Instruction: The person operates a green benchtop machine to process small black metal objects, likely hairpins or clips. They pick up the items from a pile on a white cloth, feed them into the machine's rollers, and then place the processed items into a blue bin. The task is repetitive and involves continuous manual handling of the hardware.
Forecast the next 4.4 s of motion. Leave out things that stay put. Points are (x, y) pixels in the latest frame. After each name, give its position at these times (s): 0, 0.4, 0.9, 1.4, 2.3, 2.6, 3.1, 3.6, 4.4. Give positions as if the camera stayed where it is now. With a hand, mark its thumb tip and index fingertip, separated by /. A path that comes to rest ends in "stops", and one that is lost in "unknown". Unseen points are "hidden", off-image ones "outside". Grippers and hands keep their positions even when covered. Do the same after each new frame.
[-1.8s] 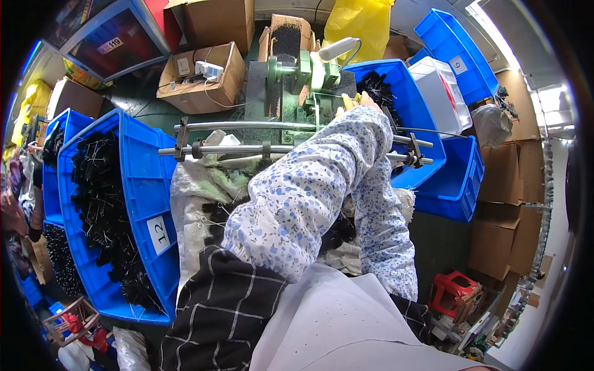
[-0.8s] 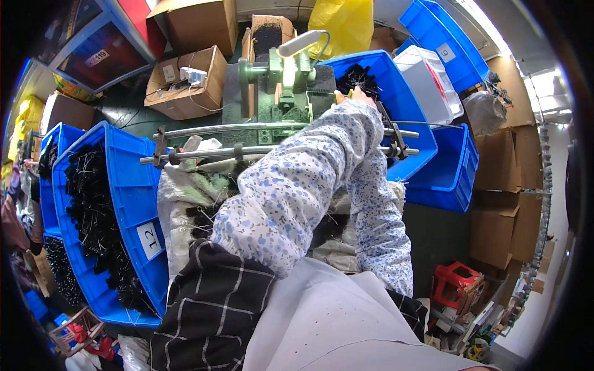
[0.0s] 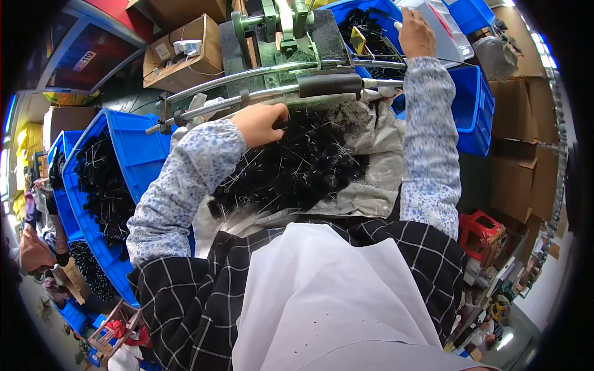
sliding carriage with black grip: (329, 85) (329, 85) (329, 85) (329, 85) (282, 90) (326, 83) stops
black bristle wire brush: (291, 118) (276, 92) (311, 29) (306, 28) (284, 36) (319, 31) hidden hidden hidden
black bristle wire brush: hidden hidden hidden hidden (296, 147) (273, 163) (278, 142) (292, 107) (313, 32)
left hand: (279, 131)/(280, 115) (270, 106)/(268, 82) (275, 163)/(290, 148) (290, 168)/(297, 154) (300, 156)/(291, 142) (265, 176)/(276, 168) (279, 152)/(284, 135) (286, 168)/(285, 139) (282, 165)/(281, 140)
right hand: (385, 20)/(384, 11) (280, 98)/(273, 89) (325, 35)/(320, 31) (320, 33)/(310, 29) (299, 42)/(302, 37) (335, 36)/(337, 28) (337, 82)/(329, 70) (293, 125)/(285, 113) (324, 37)/(321, 30)

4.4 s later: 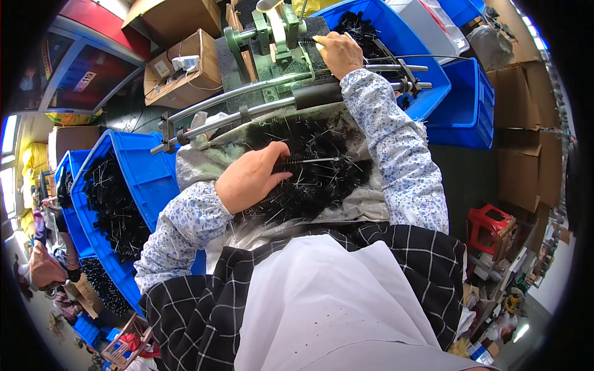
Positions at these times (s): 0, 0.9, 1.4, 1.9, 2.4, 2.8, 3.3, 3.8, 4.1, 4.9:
sliding carriage with black grip: (322, 94) (321, 94) (284, 102) (324, 94) (317, 95) (317, 95) (317, 95) (316, 94) (295, 100) (320, 95)
black bristle wire brush: (308, 41) (311, 39) (281, 46) (315, 40) (349, 25) hidden hidden hidden hidden hidden
black bristle wire brush: (291, 162) (289, 164) (291, 160) (274, 143) (302, 121) (298, 68) (300, 41) (313, 39) (290, 45) (315, 39)
black bristle wire brush: hidden hidden hidden hidden hidden hidden hidden (292, 149) (291, 150) (300, 132)
left hand: (285, 178)/(283, 153) (286, 176)/(287, 154) (290, 171)/(290, 149) (266, 150)/(262, 131) (295, 131)/(291, 112) (283, 131)/(277, 110) (294, 170)/(300, 149) (289, 163)/(298, 138) (289, 163)/(296, 141) (293, 142)/(305, 122)
right hand: (319, 46)/(316, 39) (321, 48)/(323, 33) (295, 53)/(297, 47) (326, 48)/(328, 41) (347, 43)/(348, 35) (308, 70)/(301, 62) (314, 44)/(308, 40) (322, 49)/(325, 35) (305, 54)/(307, 44) (344, 34)/(339, 31)

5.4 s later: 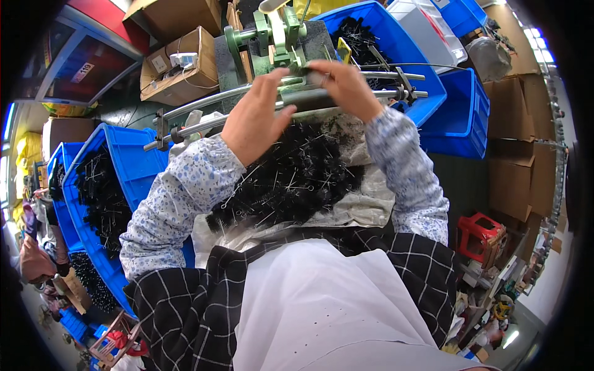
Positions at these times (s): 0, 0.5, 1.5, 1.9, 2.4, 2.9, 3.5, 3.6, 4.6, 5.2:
sliding carriage with black grip: (312, 99) (312, 99) (284, 104) (321, 97) (318, 98) (315, 99) (315, 99) (315, 99) (323, 97) (320, 98)
black bristle wire brush: (298, 70) (302, 46) (282, 48) (313, 45) hidden hidden hidden hidden hidden hidden
black bristle wire brush: hidden hidden (305, 152) (299, 128) (299, 98) (307, 45) (299, 43) (303, 40) (317, 44) hidden
black bristle wire brush: hidden hidden hidden hidden hidden hidden hidden hidden (303, 132) (303, 87)
left hand: (295, 111)/(294, 82) (327, 179)/(339, 170) (295, 160)/(310, 147) (289, 137)/(301, 125) (299, 109)/(298, 97) (305, 150)/(314, 130) (305, 173)/(317, 159) (306, 173)/(318, 159) (295, 141)/(303, 128) (302, 104)/(300, 83)
right hand: (315, 76)/(310, 64) (313, 50)/(311, 44) (298, 55)/(302, 52) (334, 42)/(328, 39) (310, 102)/(300, 92) (320, 52)/(316, 49) (309, 48)/(304, 41) (315, 51)/(316, 39) (336, 44)/(332, 41) (318, 87)/(313, 76)

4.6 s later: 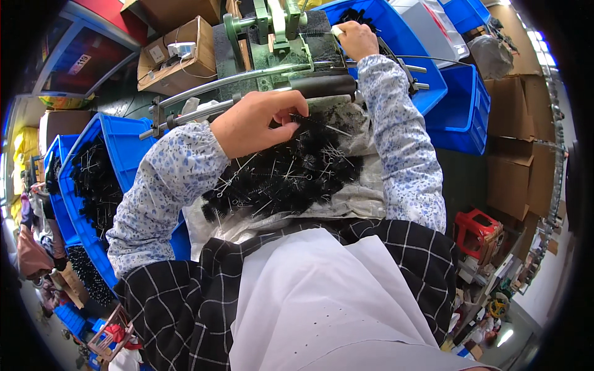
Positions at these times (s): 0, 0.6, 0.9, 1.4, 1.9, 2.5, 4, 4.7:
sliding carriage with black grip: (323, 86) (321, 86) (319, 86) (319, 86) (280, 89) (325, 87) (319, 86) (317, 87)
black bristle wire brush: (303, 120) (303, 75) (308, 34) (303, 30) (283, 38) (320, 35) hidden hidden
black bristle wire brush: hidden hidden hidden (313, 131) (294, 122) (295, 108) (317, 35) (315, 35)
black bristle wire brush: hidden hidden hidden hidden hidden hidden (298, 131) (285, 109)
left hand: (294, 128)/(303, 116) (302, 91)/(300, 70) (311, 144)/(318, 129) (313, 141)/(318, 128) (295, 133)/(299, 115) (290, 116)/(294, 100) (297, 144)/(305, 129) (280, 118)/(287, 102)
right hand: (337, 34)/(334, 31) (318, 75)/(314, 64) (324, 40)/(319, 33) (318, 40)/(315, 28) (296, 45)/(299, 38) (340, 32)/(336, 29) (328, 44)/(332, 31) (326, 41)/(328, 34)

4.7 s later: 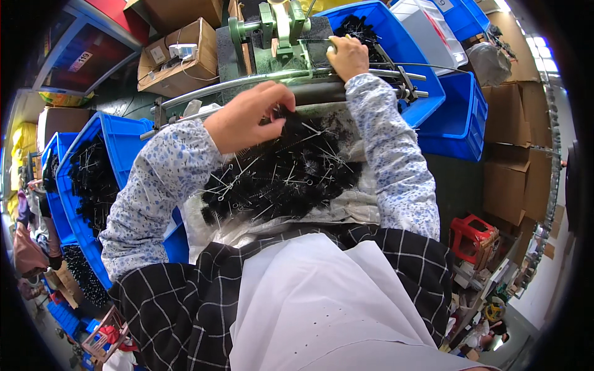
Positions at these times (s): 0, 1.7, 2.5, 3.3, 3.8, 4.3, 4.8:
sliding carriage with black grip: (316, 93) (319, 93) (319, 93) (291, 95) (320, 93) stops
black bristle wire brush: (287, 115) (306, 40) (303, 37) (291, 42) (362, 27) hidden hidden
black bristle wire brush: hidden (299, 146) (300, 137) (280, 121) (300, 107) (310, 40) (303, 40)
left hand: (281, 124)/(289, 108) (290, 151)/(295, 144) (291, 144)/(296, 135) (273, 126)/(277, 116) (291, 110)/(293, 98) (285, 138)/(290, 116) (296, 150)/(301, 132)
right hand: (326, 47)/(328, 40) (321, 44)/(317, 39) (316, 44)/(314, 35) (307, 49)/(309, 40) (362, 32)/(360, 29) (322, 49)/(319, 41) (317, 44)/(310, 37)

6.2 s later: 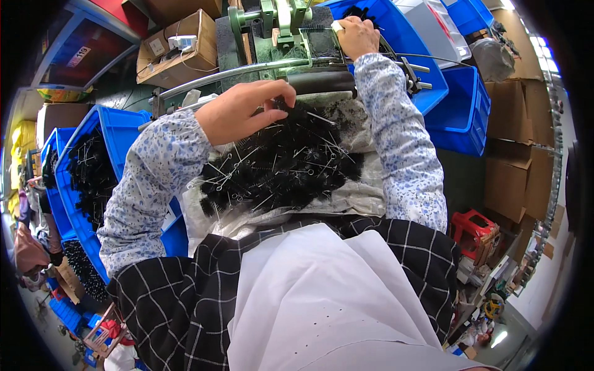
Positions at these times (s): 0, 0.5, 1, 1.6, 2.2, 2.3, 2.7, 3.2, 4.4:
sliding carriage with black grip: (321, 83) (319, 83) (317, 84) (315, 82) (295, 81) (314, 82) (326, 80) (326, 80) (289, 84)
black bristle wire brush: (289, 108) (297, 71) (310, 31) (315, 31) (294, 31) (312, 30) (364, 17) hidden hidden
black bristle wire brush: hidden hidden hidden (301, 136) (292, 119) (291, 113) (304, 101) (310, 30) (291, 32)
left hand: (281, 118)/(287, 103) (302, 80)/(301, 66) (304, 170)/(318, 161) (301, 147)/(303, 132) (289, 128)/(297, 114) (283, 120)/(293, 107) (294, 106)/(299, 93) (284, 146)/(296, 117) (287, 146)/(297, 133)
right hand: (336, 30)/(333, 24) (314, 73)/(312, 65) (323, 35)/(321, 29) (325, 39)/(330, 25) (310, 40)/(312, 30) (324, 38)/(327, 31) (374, 22)/(372, 16) (322, 42)/(319, 33) (302, 39)/(306, 32)

